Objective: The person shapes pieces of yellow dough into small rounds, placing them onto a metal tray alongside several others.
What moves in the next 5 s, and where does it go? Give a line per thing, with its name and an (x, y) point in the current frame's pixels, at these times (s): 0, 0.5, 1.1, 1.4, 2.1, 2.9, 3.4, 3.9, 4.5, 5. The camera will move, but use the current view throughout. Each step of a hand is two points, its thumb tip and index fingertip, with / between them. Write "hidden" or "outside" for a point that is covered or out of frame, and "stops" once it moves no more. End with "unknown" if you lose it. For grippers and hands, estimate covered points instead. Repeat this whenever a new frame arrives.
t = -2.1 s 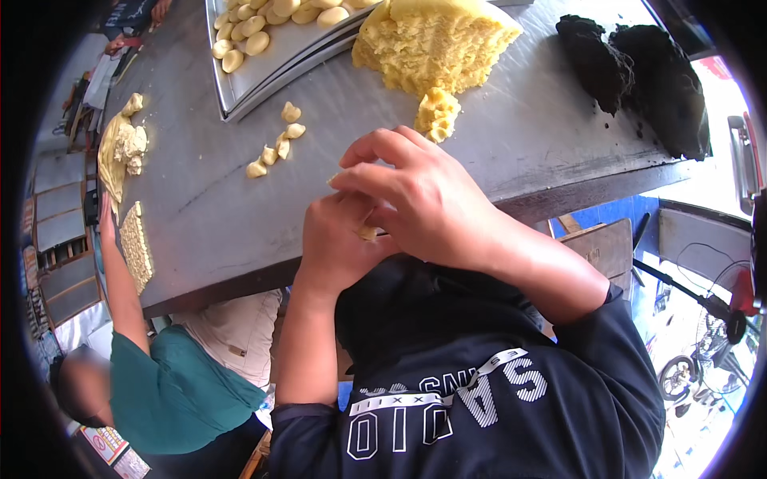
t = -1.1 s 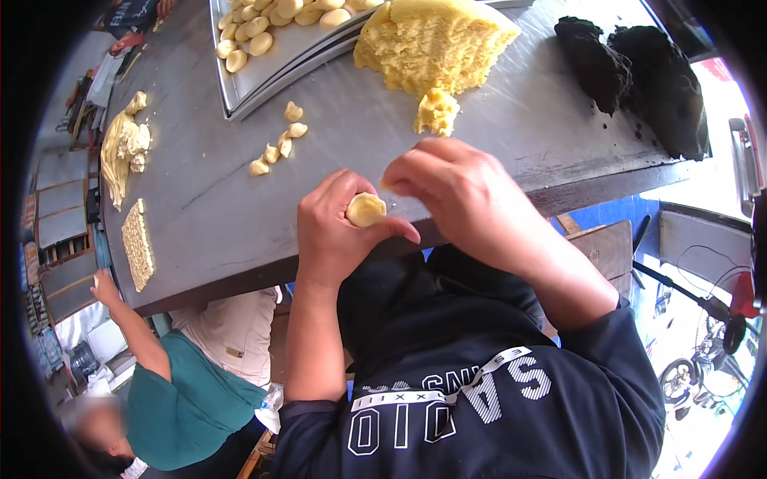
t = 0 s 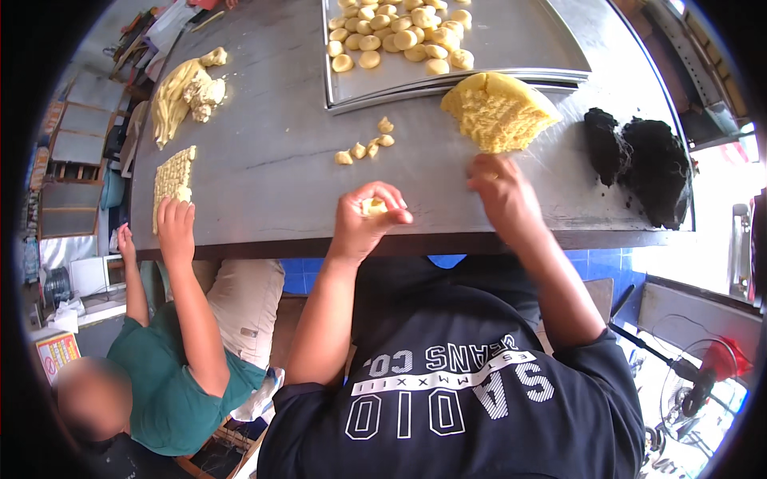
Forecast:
pale dough piece: (375, 207) (367, 207) (394, 208) (405, 198) (400, 208) (396, 209) (385, 185) hidden hidden hidden
pale dough piece: (344, 157) (344, 157) (344, 157) (344, 157) (344, 157) (344, 157) (344, 157) (318, 178) (389, 197) (390, 200)
lump of yellow filling: hidden hidden hidden (474, 154) (477, 175) (489, 175) (480, 185) (493, 186) (490, 187) (485, 170)
left hand: (408, 207)/(397, 214) (400, 208)/(383, 214) (403, 213)/(402, 201) (408, 195)/(405, 157) (403, 202)/(405, 173) (397, 193)/(389, 190) (374, 190)/(364, 165) (320, 175)/(313, 163) (394, 208)/(391, 191) (453, 145)/(432, 155)
right hand: (478, 188)/(475, 182) (437, 164)/(435, 153) (478, 188)/(476, 182) (487, 174)/(481, 171) (488, 185)/(482, 175) (489, 199)/(485, 189) (481, 207)/(469, 197) (496, 201)/(496, 190) (477, 201)/(486, 193) (480, 194)/(489, 188)

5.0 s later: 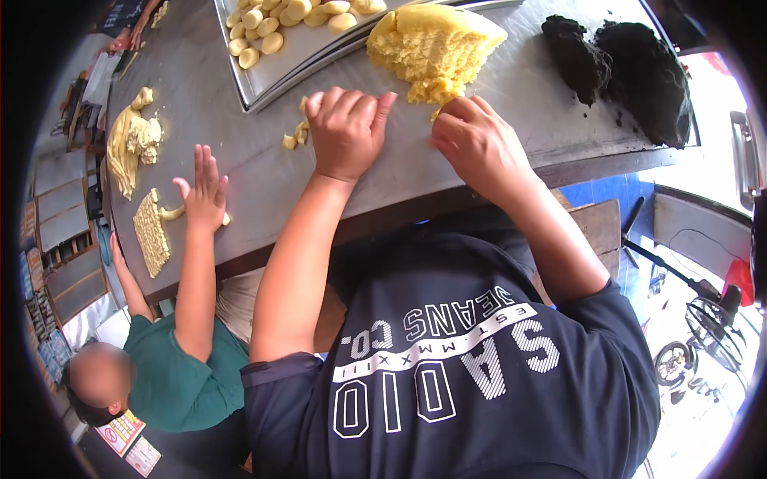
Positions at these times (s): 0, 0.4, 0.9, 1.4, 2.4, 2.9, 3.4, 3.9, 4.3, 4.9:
pale dough piece: (343, 175) (344, 176) (346, 178) (357, 157) (372, 176) (374, 178) (377, 179) (380, 197) (354, 196) (314, 196)
lump of yellow filling: (436, 117) (439, 119) (431, 143) (364, 157) hidden hidden hidden hidden hidden hidden
lump of yellow filling: hidden hidden hidden hidden hidden hidden hidden hidden (424, 126) (394, 132)
left hand: (389, 100)/(370, 117) (414, 151)/(402, 148) (331, 178)/(325, 177) (364, 160)/(359, 136) (396, 201)/(387, 174) (372, 165)/(380, 169) (428, 199)/(382, 172) (421, 204)/(384, 191) (379, 176)/(369, 186) (341, 191)/(331, 196)
right hand: (437, 145)/(445, 136) (437, 141)/(443, 133) (437, 161)/(427, 146) (381, 168)/(373, 152) (439, 128)/(432, 113) (425, 148)/(416, 141) (409, 159)/(403, 151) (380, 182)/(380, 145) (432, 122)/(432, 115) (412, 134)/(400, 129)

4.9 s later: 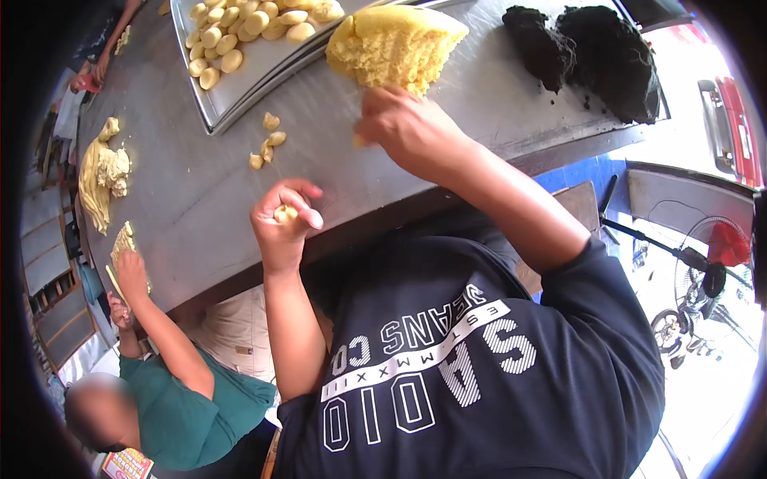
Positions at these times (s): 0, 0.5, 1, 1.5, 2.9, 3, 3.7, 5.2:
pale dough piece: (285, 214) (317, 194) (338, 192) (332, 196) (336, 195) (334, 196) hidden hidden
pale dough piece: (255, 160) (255, 160) (255, 160) (255, 160) (255, 160) (255, 160) (256, 174) (326, 187)
lump of yellow filling: (361, 139) (401, 110) (392, 118) (380, 134) (404, 147) (399, 146) (395, 162) hidden
left hand: (313, 206)/(302, 213) (336, 186)/(326, 188) (335, 191)/(327, 148) (333, 190)/(323, 161) (319, 166)/(314, 166) (321, 163)/(317, 163) (261, 175)/(249, 164) (297, 117)/(306, 120)
right hand: (379, 140)/(367, 136) (425, 117)/(403, 108) (416, 118)/(401, 116) (394, 153)/(378, 137) (417, 144)/(407, 142) (417, 148)/(406, 145) (414, 168)/(400, 160) (399, 137)/(406, 128)

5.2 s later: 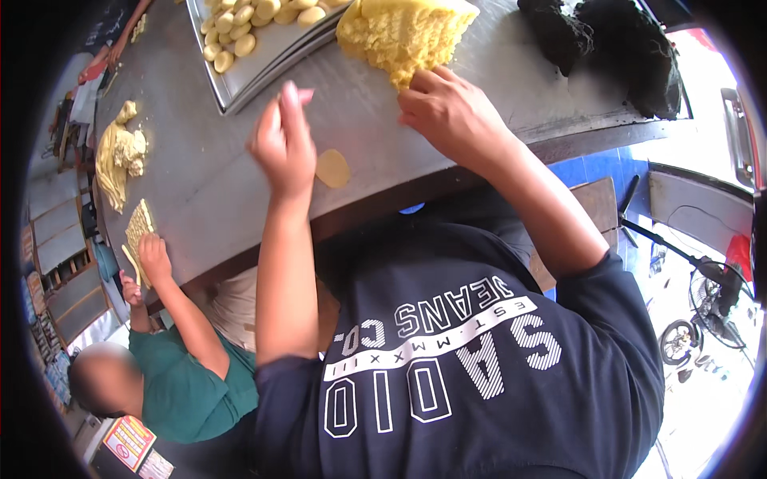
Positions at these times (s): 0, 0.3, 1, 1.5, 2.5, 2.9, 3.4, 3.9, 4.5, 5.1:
pale dough piece: (332, 169) (333, 170) (328, 180) (349, 199) (317, 172) (305, 171) (341, 181) (356, 202) (318, 189) (337, 165)
lump of yellow filling: hidden (409, 125) (337, 179) hidden hidden hidden hidden hidden hidden hidden
left hand: (303, 100)/(313, 103) (320, 173)/(311, 173) (351, 174)/(342, 162) (398, 220)/(359, 187) (329, 162)/(339, 160) (315, 169)/(323, 159) (385, 187)/(354, 168) (400, 207)/(367, 192) (349, 173)/(345, 184) (339, 172)/(339, 152)
right hand: (406, 120)/(413, 110) (417, 141)/(412, 120) (355, 187)/(341, 172) (351, 187)/(323, 150) (418, 113)/(416, 110) (394, 154)/(385, 149) (362, 170)/(358, 148) (360, 187)/(335, 148) (420, 113)/(406, 101) (381, 104)/(386, 98)

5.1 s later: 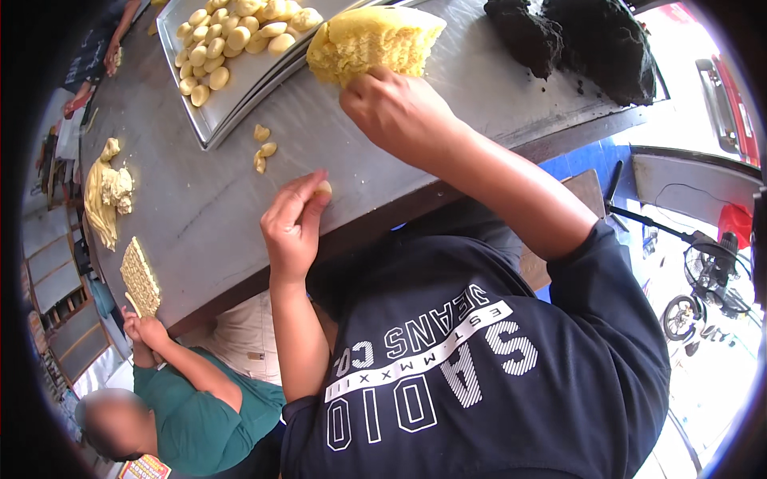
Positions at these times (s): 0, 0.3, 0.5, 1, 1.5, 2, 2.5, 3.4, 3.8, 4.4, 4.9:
pale dough piece: (324, 188) (330, 196) (329, 206) (322, 204) (323, 206) (325, 206) (329, 203) hidden hidden hidden hidden
pale dough piece: (260, 162) (260, 162) (260, 162) (260, 162) (260, 162) (260, 162) (260, 162) (260, 162) (260, 185) (289, 189) (316, 194)
lump of yellow filling: hidden hidden (388, 115) (390, 123) (407, 130) (379, 133) (362, 145) (390, 126) (407, 116) (404, 135) (400, 131)
left hand: (326, 194)/(325, 176) (330, 195)/(321, 155) (328, 203)/(319, 171) (341, 215)/(315, 185) (317, 207)/(305, 206) (318, 193)/(306, 195) (317, 172)/(311, 172) (274, 160)/(247, 148) (267, 187)/(258, 179) (324, 200)/(315, 191) (327, 156)/(319, 152)
right hand: (363, 124)/(367, 118) (389, 118)/(383, 116) (408, 119)/(393, 112) (398, 139)/(383, 126) (416, 145)/(398, 134) (391, 149)/(380, 146) (375, 159)/(362, 147) (414, 126)/(397, 96) (410, 136)/(395, 110) (394, 149)/(399, 131) (399, 142)/(396, 124)

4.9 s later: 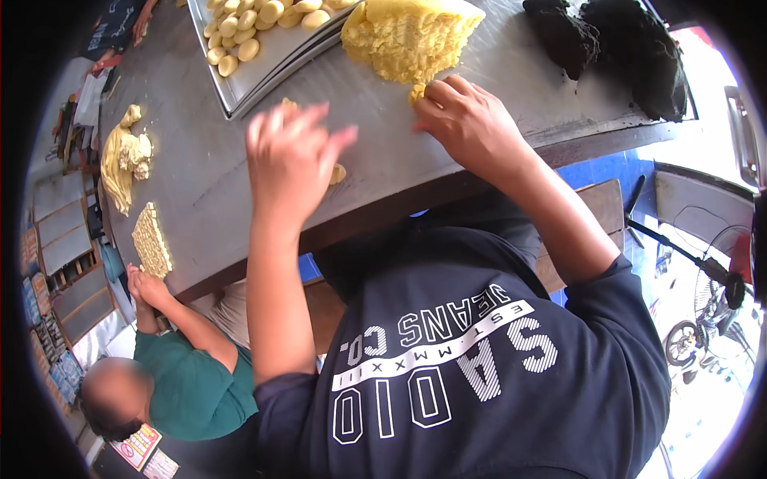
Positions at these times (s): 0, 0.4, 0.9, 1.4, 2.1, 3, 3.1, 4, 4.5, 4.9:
pale dough piece: (337, 174) (337, 174) (338, 175) (341, 177) (341, 176) (335, 182) (326, 180) (342, 169) (363, 196) (327, 182)
lump of yellow filling: (428, 117) (425, 113) (440, 124) (418, 139) (347, 173) hidden hidden hidden hidden hidden
left hand: (351, 137)/(343, 132) (390, 105)/(371, 117) (314, 152)/(314, 147) (323, 169)/(320, 169) (360, 168)/(350, 158) (313, 160)/(350, 172) (304, 159)/(343, 171) (373, 173)/(355, 159) (407, 205)/(367, 188) (372, 180)/(352, 183)
right hand: (426, 129)/(424, 110) (432, 122)/(436, 110) (427, 132)/(435, 115) (428, 153)/(419, 132) (370, 188)/(354, 180) (435, 120)/(423, 114) (431, 127)/(418, 122) (392, 146)/(390, 141) (362, 180)/(351, 143) (429, 121)/(416, 108)

